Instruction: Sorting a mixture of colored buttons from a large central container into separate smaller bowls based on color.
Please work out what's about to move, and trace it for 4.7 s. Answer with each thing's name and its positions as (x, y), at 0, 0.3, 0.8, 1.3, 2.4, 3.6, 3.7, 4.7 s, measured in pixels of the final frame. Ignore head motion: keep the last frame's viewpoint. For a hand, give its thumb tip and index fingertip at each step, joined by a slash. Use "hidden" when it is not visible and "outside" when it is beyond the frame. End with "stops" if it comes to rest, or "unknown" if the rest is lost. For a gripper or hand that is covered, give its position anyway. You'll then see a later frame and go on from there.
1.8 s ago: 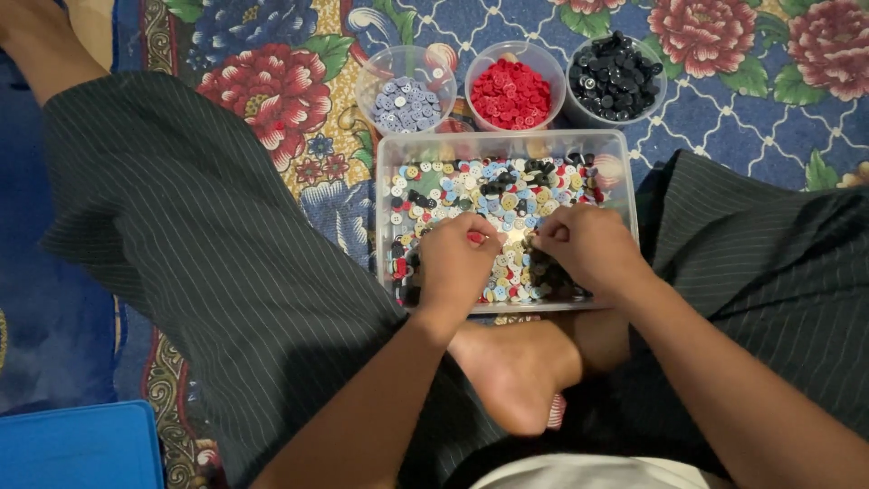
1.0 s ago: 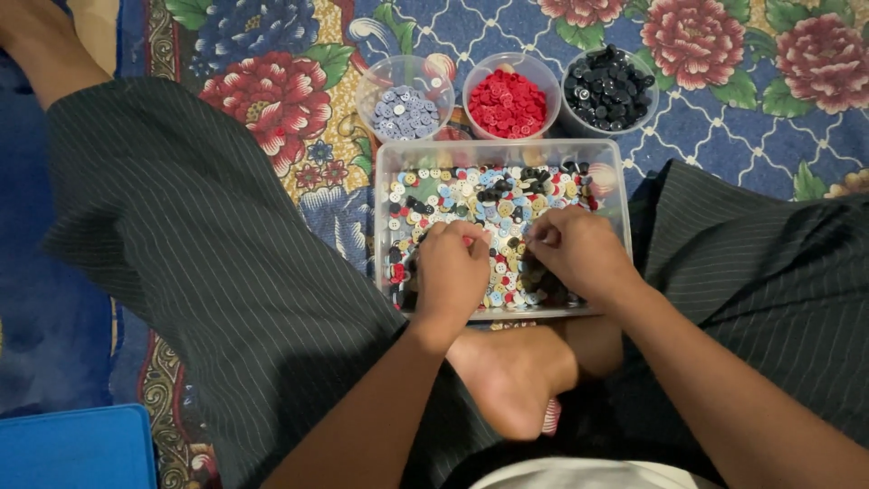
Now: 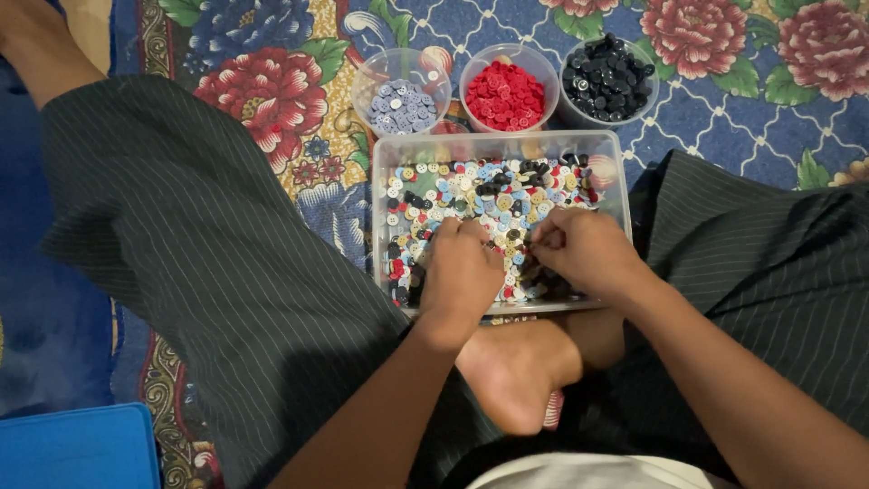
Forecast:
left hand: (485, 250)/(483, 245) (491, 254)/(490, 253) (486, 240)/(480, 238) (489, 239)/(490, 246) (499, 269)/(493, 267) (478, 238)/(485, 245) (478, 238)/(485, 245) (474, 240)/(478, 243)
right hand: (540, 256)/(541, 243) (534, 257)/(538, 245) (522, 251)/(506, 256) (522, 251)/(523, 246) (514, 254)/(512, 244) (504, 269)/(507, 260) (508, 270)/(506, 262) (514, 246)/(525, 238)

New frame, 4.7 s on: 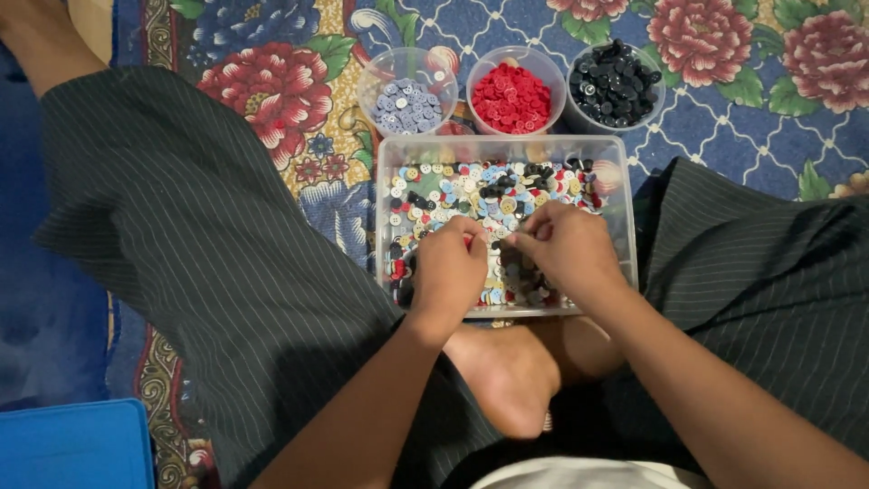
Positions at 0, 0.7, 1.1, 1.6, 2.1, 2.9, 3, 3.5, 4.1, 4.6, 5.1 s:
small bunch of red buttons: (543, 232) (564, 246) (564, 251) (564, 256) (564, 262) hidden hidden hidden hidden hidden hidden
left hand: (478, 240)/(481, 243) (506, 286)/(502, 280) (506, 278)/(499, 272) (506, 269)/(491, 269) (508, 275)/(503, 273) (490, 263)/(482, 250) (478, 257)/(475, 247) (489, 266)/(483, 259) (493, 257)/(485, 253) (498, 262)/(489, 249) (519, 170)/(513, 182)
right hand: (517, 247)/(528, 239) (553, 227)/(556, 231) (552, 287)/(554, 280) (548, 291)/(550, 285) (549, 246)/(550, 249) (533, 259)/(521, 259) (540, 247)/(530, 247) (513, 273)/(514, 263) (518, 273)/(520, 269) (541, 260)/(547, 263) (530, 174)/(532, 172)

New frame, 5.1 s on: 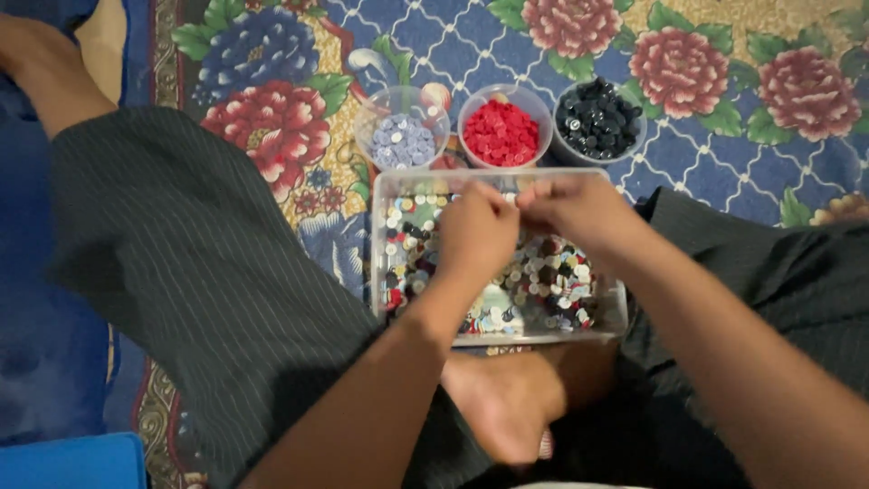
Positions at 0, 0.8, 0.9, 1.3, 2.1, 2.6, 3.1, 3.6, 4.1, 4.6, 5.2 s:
left hand: (507, 205)/(501, 216) (478, 170)/(483, 177) (471, 225)/(479, 236) (485, 307)/(477, 281) (479, 288)/(478, 285) (492, 294)/(499, 281) (502, 302)/(496, 303) (516, 278)/(508, 269) (505, 283)/(502, 274) (503, 283)/(508, 278) (507, 296)/(504, 284)
right hand: (517, 210)/(519, 207) (523, 175)/(515, 168) (527, 227)/(527, 217) (526, 301)/(507, 277) (561, 271)/(540, 257) (523, 299)/(519, 287) (541, 270)/(541, 264) (533, 254)/(542, 257) (539, 284)/(539, 282) (527, 300)/(533, 291) (546, 265)/(539, 257)

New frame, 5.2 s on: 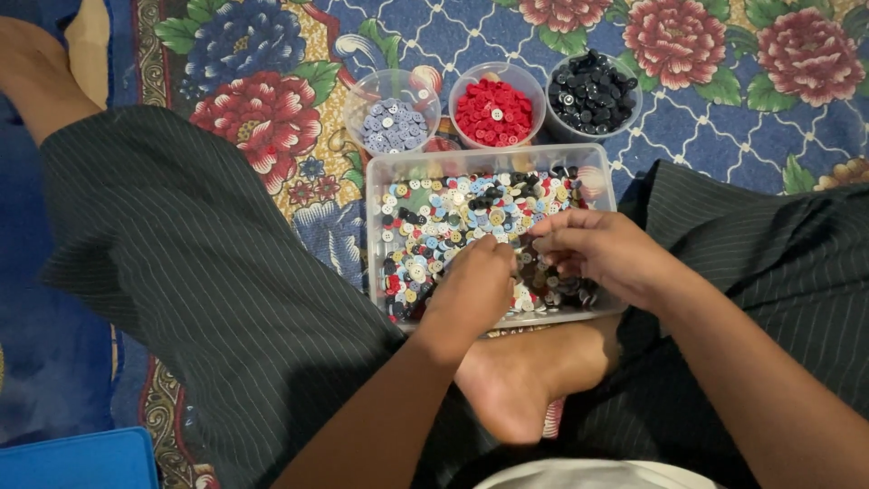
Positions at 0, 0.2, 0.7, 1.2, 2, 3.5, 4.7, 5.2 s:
left hand: (508, 278)/(505, 266) (491, 257)/(488, 249) (499, 268)/(505, 257) (499, 267)/(493, 262) (498, 278)/(501, 266) (496, 270)/(497, 264) (507, 282)/(505, 284) (485, 279)/(488, 271)
right hand: (546, 244)/(539, 237) (552, 240)/(538, 244) (550, 298)/(535, 286) (534, 297)/(532, 286) (533, 272)/(539, 272) (518, 294)/(526, 281) (521, 301)/(525, 291) (532, 260)/(544, 257)

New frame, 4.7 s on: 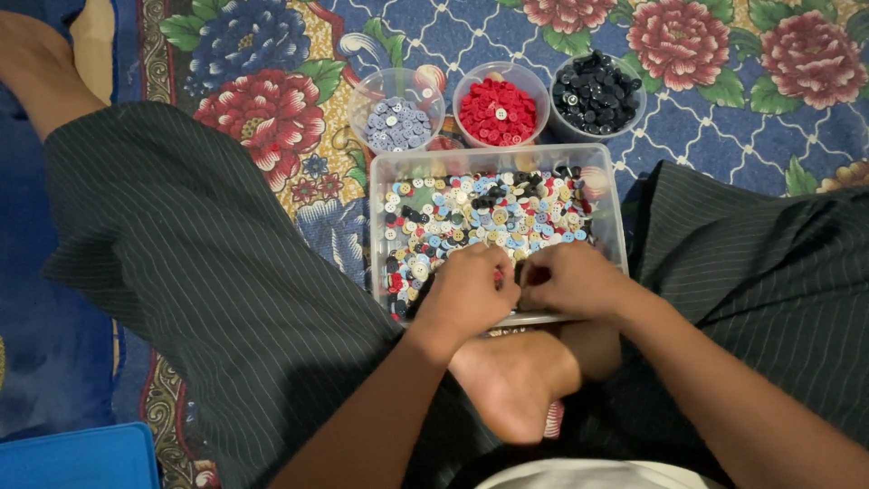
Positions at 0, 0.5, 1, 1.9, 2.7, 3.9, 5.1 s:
left hand: (508, 281)/(506, 284) (486, 278)/(489, 270) (490, 283)/(495, 282) (494, 269)/(488, 269) (499, 274)/(496, 273) (530, 205)/(525, 199) (505, 254)/(495, 283)
right hand: (522, 300)/(526, 290) (534, 259)/(546, 256) (541, 254)/(530, 259) (529, 259)/(531, 253) (527, 260)/(524, 253) (554, 247)/(565, 246) (539, 244)/(541, 239)

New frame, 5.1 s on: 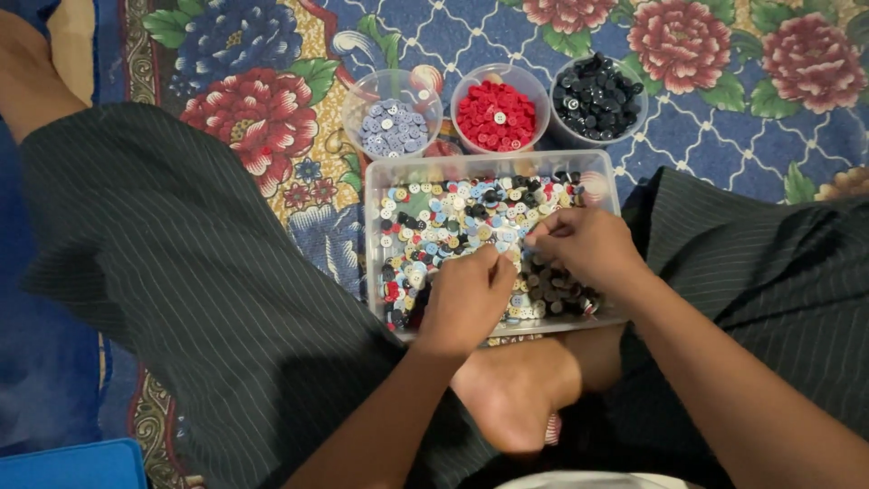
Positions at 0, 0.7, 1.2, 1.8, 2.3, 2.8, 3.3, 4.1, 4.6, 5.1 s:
left hand: (503, 260)/(492, 289) (526, 54)/(527, 79) (493, 233)/(495, 234) (489, 267)/(489, 254) (486, 263)/(488, 256) (481, 263)/(483, 255) (485, 275)/(482, 266) (481, 267)/(481, 268) (466, 257)/(468, 236) (465, 255)/(470, 242)
right hand: (537, 249)/(539, 243) (534, 98)/(533, 92) (516, 123)/(517, 112) (510, 107)/(510, 101) (503, 153)/(507, 148) (555, 239)/(548, 203) (561, 261)/(545, 238) (534, 309)/(562, 272) (506, 244)/(506, 240) (569, 238)/(564, 224)

